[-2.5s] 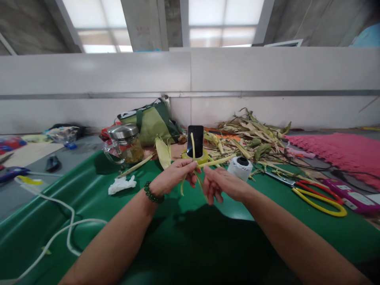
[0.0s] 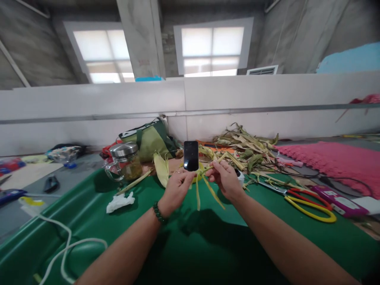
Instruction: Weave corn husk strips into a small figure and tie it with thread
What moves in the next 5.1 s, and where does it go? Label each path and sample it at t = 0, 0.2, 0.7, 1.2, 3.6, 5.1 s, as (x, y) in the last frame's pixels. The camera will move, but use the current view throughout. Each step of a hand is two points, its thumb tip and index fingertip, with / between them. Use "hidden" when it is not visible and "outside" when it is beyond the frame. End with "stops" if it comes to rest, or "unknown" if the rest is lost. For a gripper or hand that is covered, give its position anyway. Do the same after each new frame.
pale yellow corn husk strips: (200, 173) (195, 176) (193, 180) (196, 179) (116, 224) (190, 174)
left hand: (196, 174)/(198, 179) (200, 177)/(201, 177) (200, 178)/(199, 187) (203, 181)/(199, 192) (127, 222)/(113, 241) (186, 169)/(184, 167)
right hand: (210, 161)/(209, 167) (204, 167)/(202, 173) (204, 167)/(202, 172) (199, 173)/(200, 178) (194, 179)/(198, 186) (198, 163)/(202, 172)

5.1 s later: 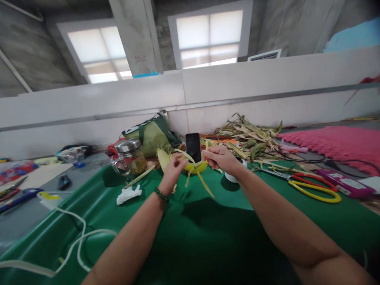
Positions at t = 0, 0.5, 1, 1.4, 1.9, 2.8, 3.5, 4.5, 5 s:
pale yellow corn husk strips: (194, 164) (196, 171) (187, 166) (185, 164) (187, 163) (191, 167) (188, 166) (189, 165) (190, 170)
left hand: (189, 159)/(187, 158) (206, 179)/(203, 182) (196, 165)/(196, 171) (195, 171)/(195, 162) (192, 164)/(194, 161) (194, 167)/(193, 171) (195, 168)/(191, 176) (195, 168)/(192, 178) (194, 175)/(191, 182)
right hand: (201, 152)/(205, 161) (196, 160)/(204, 171) (193, 171)/(190, 173) (193, 166)/(191, 168) (182, 181)/(181, 183) (197, 156)/(200, 167) (189, 169)/(190, 176) (192, 165)/(197, 176) (193, 172)/(202, 180)

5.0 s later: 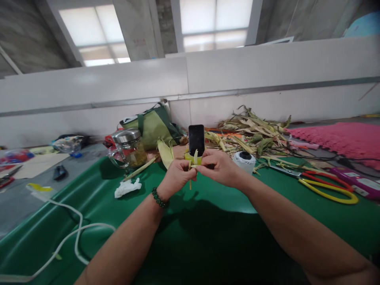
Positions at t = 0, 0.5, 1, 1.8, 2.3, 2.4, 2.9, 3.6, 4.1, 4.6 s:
pale yellow corn husk strips: (194, 165) (193, 165) (194, 165) (193, 164) (205, 174) (209, 176) (198, 166) (193, 160) (191, 159) (184, 155)
left hand: (197, 170)/(195, 178) (195, 170)/(194, 171) (197, 173)/(196, 170) (201, 170)/(194, 173) (207, 183)/(204, 188) (214, 187)/(209, 191) (208, 165)/(210, 173) (202, 161)/(199, 173) (200, 161)/(197, 159) (189, 152)/(187, 158)
right hand: (197, 166)/(207, 176) (198, 167)/(202, 173) (198, 167)/(201, 172) (198, 166)/(194, 162) (196, 161)/(196, 166) (198, 156)/(197, 160) (199, 158)/(203, 163) (201, 160)/(209, 168) (209, 139)/(210, 148) (190, 173)/(197, 180)

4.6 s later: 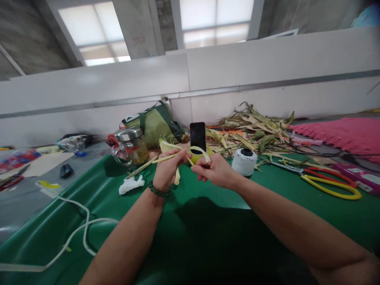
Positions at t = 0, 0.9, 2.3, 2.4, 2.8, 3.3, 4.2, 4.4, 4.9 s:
pale yellow corn husk strips: (185, 152) (192, 157) (198, 162) (201, 164) (208, 164) (199, 163) stops
left hand: (190, 149)/(188, 155) (198, 155)/(196, 156) (208, 170)/(204, 175) (211, 174)/(211, 177) (214, 168)/(212, 171) (208, 165)/(206, 170) (197, 153)/(200, 159) (203, 158)/(202, 160) (205, 166)/(203, 167)
right hand: (191, 169)/(198, 176) (198, 161)/(205, 170) (196, 163)/(198, 163) (195, 165)/(200, 171) (199, 154)/(203, 160) (200, 163)/(207, 166) (199, 164)/(203, 164) (202, 163)/(206, 166) (205, 159)/(205, 162)

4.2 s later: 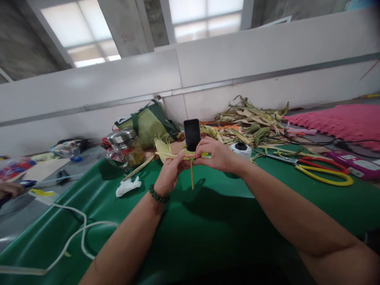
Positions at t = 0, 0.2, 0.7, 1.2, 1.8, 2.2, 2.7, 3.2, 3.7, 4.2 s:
pale yellow corn husk strips: (190, 158) (192, 158) (192, 160) (184, 151) (183, 152) (181, 152) (187, 154) (190, 157) (194, 158) (196, 152)
left hand: (189, 151)/(194, 157) (196, 156)/(196, 157) (198, 163)/(197, 164) (190, 152)/(189, 148) (187, 151)/(185, 149) (184, 149)/(184, 148) (192, 155)/(190, 154) (196, 159)/(195, 163) (196, 161)/(198, 165) (190, 153)/(192, 149)
right hand: (193, 161)/(197, 162) (196, 161)/(200, 163) (198, 157)/(199, 159) (186, 161)/(193, 167) (183, 167)/(190, 177) (183, 164)/(196, 175) (190, 159)/(192, 162) (187, 155)/(191, 158) (198, 145)/(203, 148) (197, 140)/(202, 140)

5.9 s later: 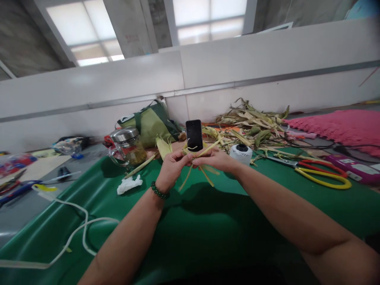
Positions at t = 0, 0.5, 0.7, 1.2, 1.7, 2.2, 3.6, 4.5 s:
pale yellow corn husk strips: (193, 157) (192, 156) (194, 158) (196, 157) (195, 153) (197, 160) (199, 164) (191, 159)
left hand: (196, 154)/(193, 162) (197, 158)/(196, 154) (199, 161)/(198, 160) (202, 163)/(196, 162) (185, 149)/(186, 148) (197, 169)/(203, 167) (205, 167)/(204, 171) (196, 158)/(194, 163)
right hand: (192, 164)/(190, 163) (190, 159)/(192, 166) (190, 153)/(195, 168) (188, 151)/(198, 169) (193, 150)/(198, 155) (195, 158)/(200, 163) (194, 147)/(203, 155) (195, 162)/(200, 167)

